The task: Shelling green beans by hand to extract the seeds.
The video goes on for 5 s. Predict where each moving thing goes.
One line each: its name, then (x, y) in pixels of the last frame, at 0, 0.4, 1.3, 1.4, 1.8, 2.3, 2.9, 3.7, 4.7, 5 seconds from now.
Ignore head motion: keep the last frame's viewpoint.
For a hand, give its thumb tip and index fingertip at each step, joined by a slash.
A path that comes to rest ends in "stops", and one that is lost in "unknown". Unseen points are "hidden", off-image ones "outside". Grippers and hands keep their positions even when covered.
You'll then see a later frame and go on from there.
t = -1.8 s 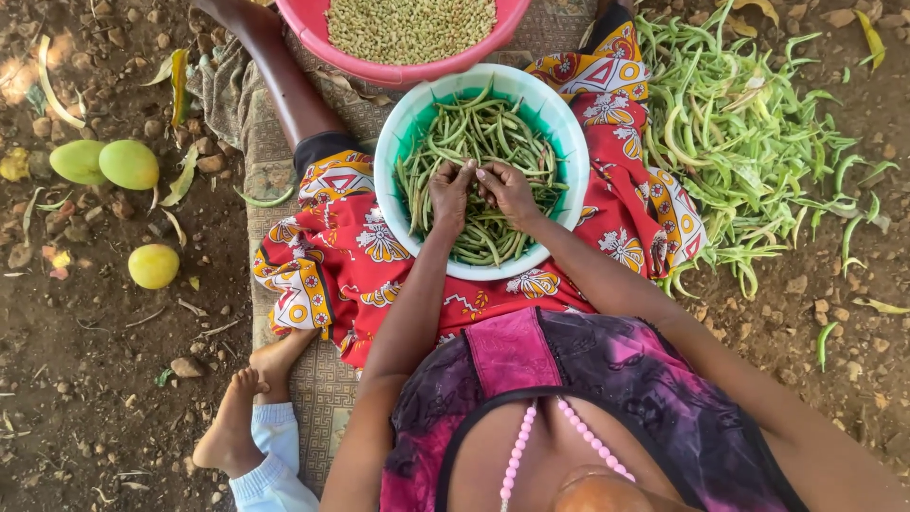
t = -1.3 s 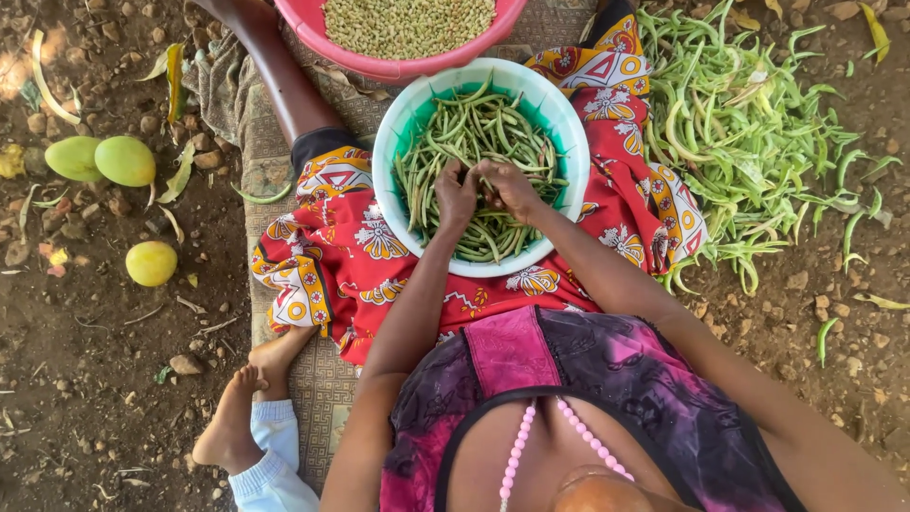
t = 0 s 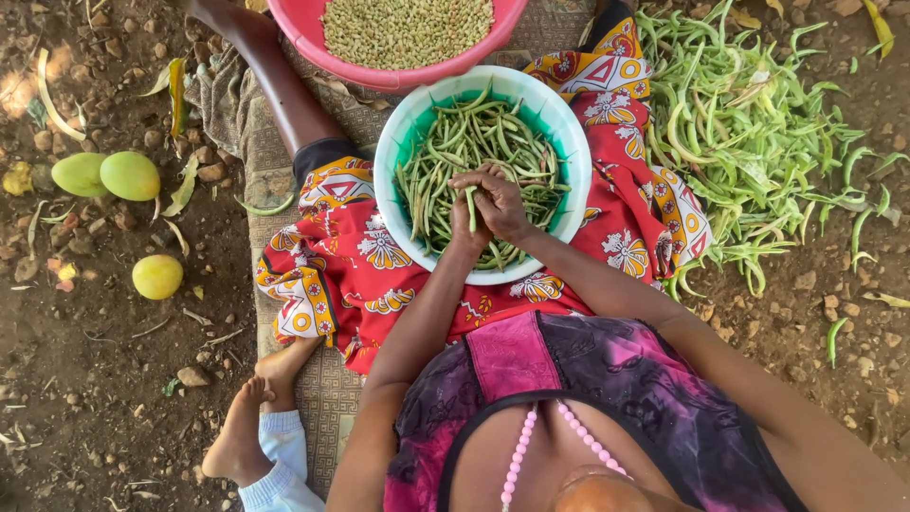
green bean pod: (471, 208) (489, 190) (494, 154) (494, 156) (475, 179) (480, 180) (480, 179) (489, 178) (481, 176) (481, 181)
left hand: (468, 176)/(485, 170) (482, 172)/(490, 174) (497, 182)/(498, 171) (499, 182)/(502, 170) (471, 170)/(478, 167) (474, 168)/(484, 173) (479, 178)/(485, 176) (487, 175)/(488, 180) (474, 171)/(477, 172) (473, 172)/(480, 174)
right hand: (468, 184)/(451, 182) (492, 168)/(476, 166) (493, 159)/(484, 160) (497, 158)/(488, 159) (482, 173)/(479, 175) (488, 171)/(486, 180) (487, 168)/(486, 164) (498, 167)/(491, 179) (491, 167)/(488, 172) (491, 173)/(484, 182)

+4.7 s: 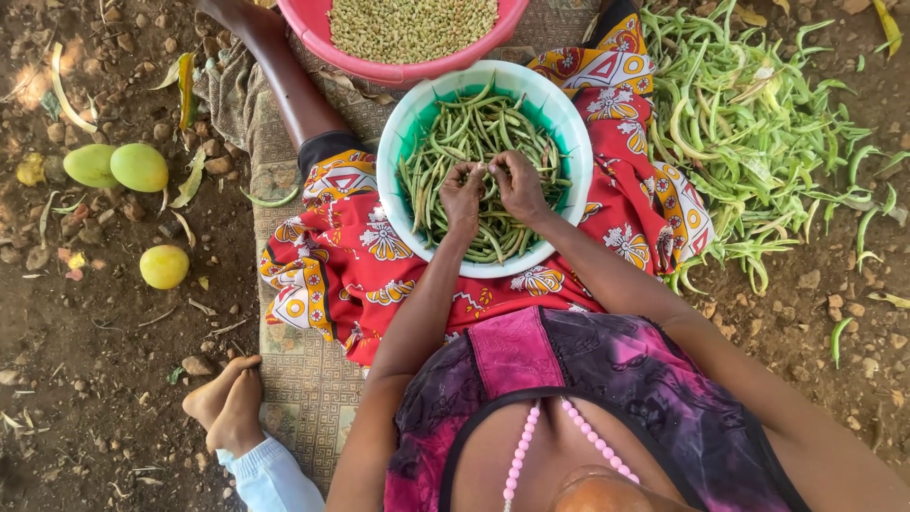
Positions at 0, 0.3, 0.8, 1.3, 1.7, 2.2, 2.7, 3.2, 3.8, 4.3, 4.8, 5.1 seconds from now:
green bean pod: (485, 168) (484, 173) (480, 175) (484, 172) (491, 166) (735, 82) hidden hidden hidden hidden hidden hidden
green bean pod: hidden hidden hidden hidden hidden hidden hidden (477, 156) (483, 173) (481, 175) (485, 178) (494, 159)
right hand: (495, 159)/(492, 164) (495, 166)/(488, 174) (487, 171)/(486, 177) (491, 170)/(488, 169) (498, 159)/(497, 167) (695, 73)/(698, 52) (505, 136)/(514, 139) (492, 157)/(497, 151) (489, 171)/(480, 182) (480, 176)/(489, 197) (489, 180)/(475, 184) (499, 173)/(497, 161)

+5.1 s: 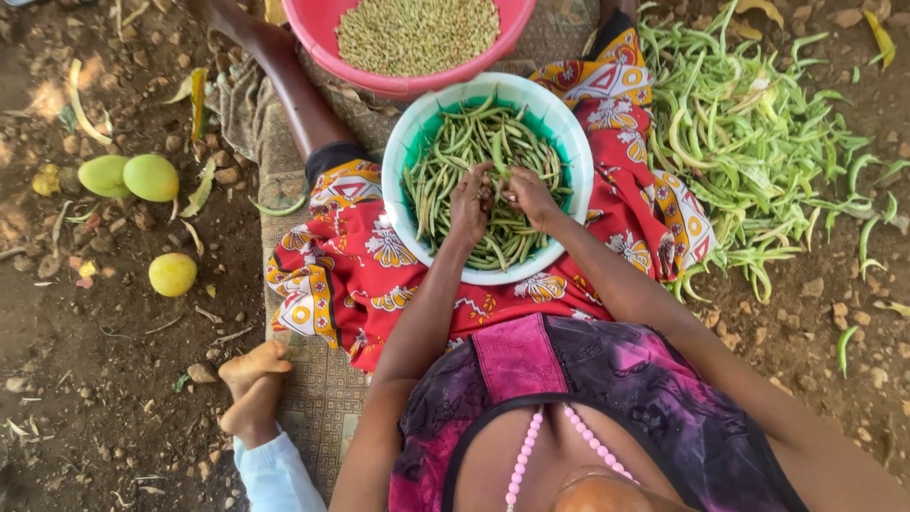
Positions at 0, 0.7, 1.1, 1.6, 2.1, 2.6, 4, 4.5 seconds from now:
green bean pod: (498, 171) (469, 180) (478, 164) (480, 181) (487, 182) stops
left hand: (474, 168)/(489, 167) (474, 169)/(490, 167) (470, 165)/(477, 166) (471, 169)/(479, 176) (485, 180)/(487, 189) (479, 175)/(493, 183) (492, 176)/(492, 183) (480, 181)/(490, 181)
right hand: (503, 184)/(501, 173) (469, 178)/(465, 170) (485, 175)/(483, 169) (485, 176)/(479, 186) (492, 171)/(495, 185) (490, 171)/(493, 171) (501, 170)/(496, 180) (495, 173)/(499, 182)

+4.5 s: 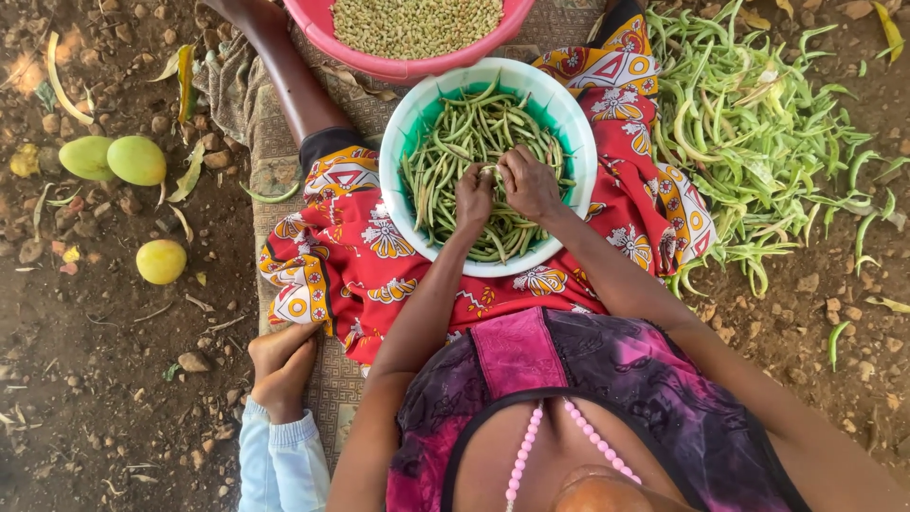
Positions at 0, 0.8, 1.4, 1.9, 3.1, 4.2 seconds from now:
green bean pod: hidden hidden (504, 161) (491, 175) stops
left hand: (482, 168)/(492, 168) (457, 163)/(467, 158) (478, 156)/(489, 154) (480, 154)/(486, 155) (482, 158)/(491, 166) (485, 168)/(492, 166)
right hand: (499, 160)/(502, 170) (516, 152)/(513, 153) (510, 156)/(513, 153) (492, 172)/(492, 174) (492, 175)/(488, 185) (495, 167)/(493, 162)

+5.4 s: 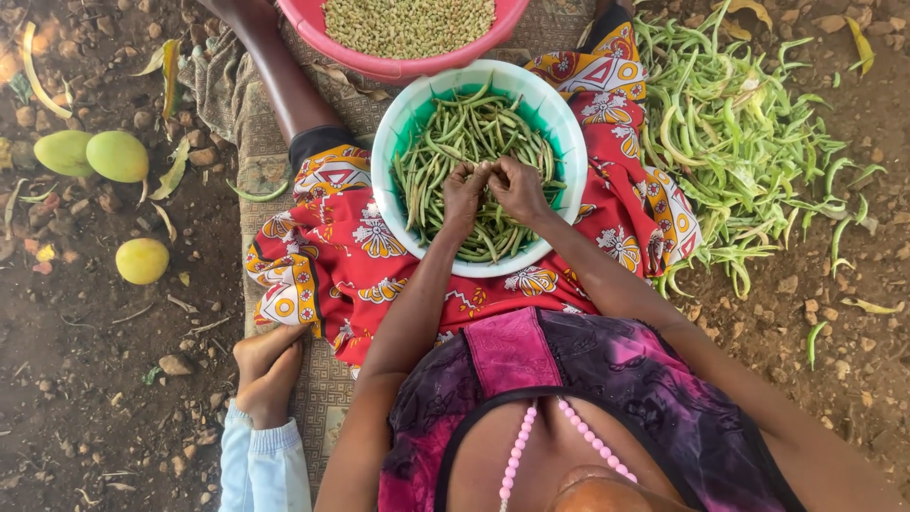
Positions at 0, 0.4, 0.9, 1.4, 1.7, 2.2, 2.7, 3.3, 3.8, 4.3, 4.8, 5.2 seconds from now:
green bean pod: (488, 168) (487, 172) (495, 158) (492, 165) (482, 170) (480, 175) (494, 174) (516, 149) hidden hidden hidden hidden
green bean pod: hidden hidden hidden hidden hidden hidden hidden hidden hidden (505, 148) (476, 159) (479, 170)
left hand: (486, 161)/(482, 173) (483, 168)/(488, 171) (468, 160)/(481, 168) (476, 162)/(479, 162) (467, 161)/(468, 163) (467, 157)/(478, 163) (493, 165)/(492, 169) (475, 168)/(489, 163) (455, 161)/(463, 167) (448, 154)/(468, 156) (470, 155)/(466, 153) (473, 157)/(475, 164)
right hand: (490, 167)/(489, 174) (493, 164)/(497, 177) (506, 146)/(505, 149) (502, 151)/(517, 127) (489, 170)/(487, 174) (487, 171)/(479, 184) (500, 165)/(501, 176) (519, 141)/(519, 150) (552, 121)/(549, 125) (503, 142)/(502, 139) (485, 159)/(478, 156) (484, 167)/(484, 176)

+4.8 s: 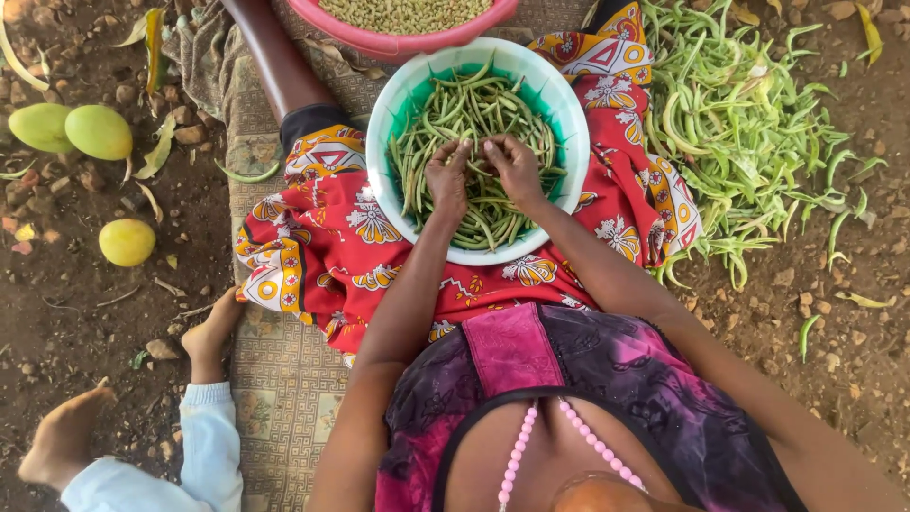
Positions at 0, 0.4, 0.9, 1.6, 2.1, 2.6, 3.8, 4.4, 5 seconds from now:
left hand: (468, 141)/(464, 139) (471, 144)/(474, 151) (469, 143)/(479, 148) (477, 146)/(483, 146) (488, 150)/(482, 158) (470, 147)/(478, 151) (485, 148)/(482, 164) (481, 157)/(489, 163) (490, 151)/(486, 167)
right hand: (485, 145)/(477, 143) (483, 153)/(483, 163) (482, 159)/(479, 168) (486, 163)/(481, 168) (491, 153)/(490, 162) (492, 149)/(485, 157) (486, 153)/(491, 167) (491, 148)/(482, 142) (494, 147)/(489, 155)

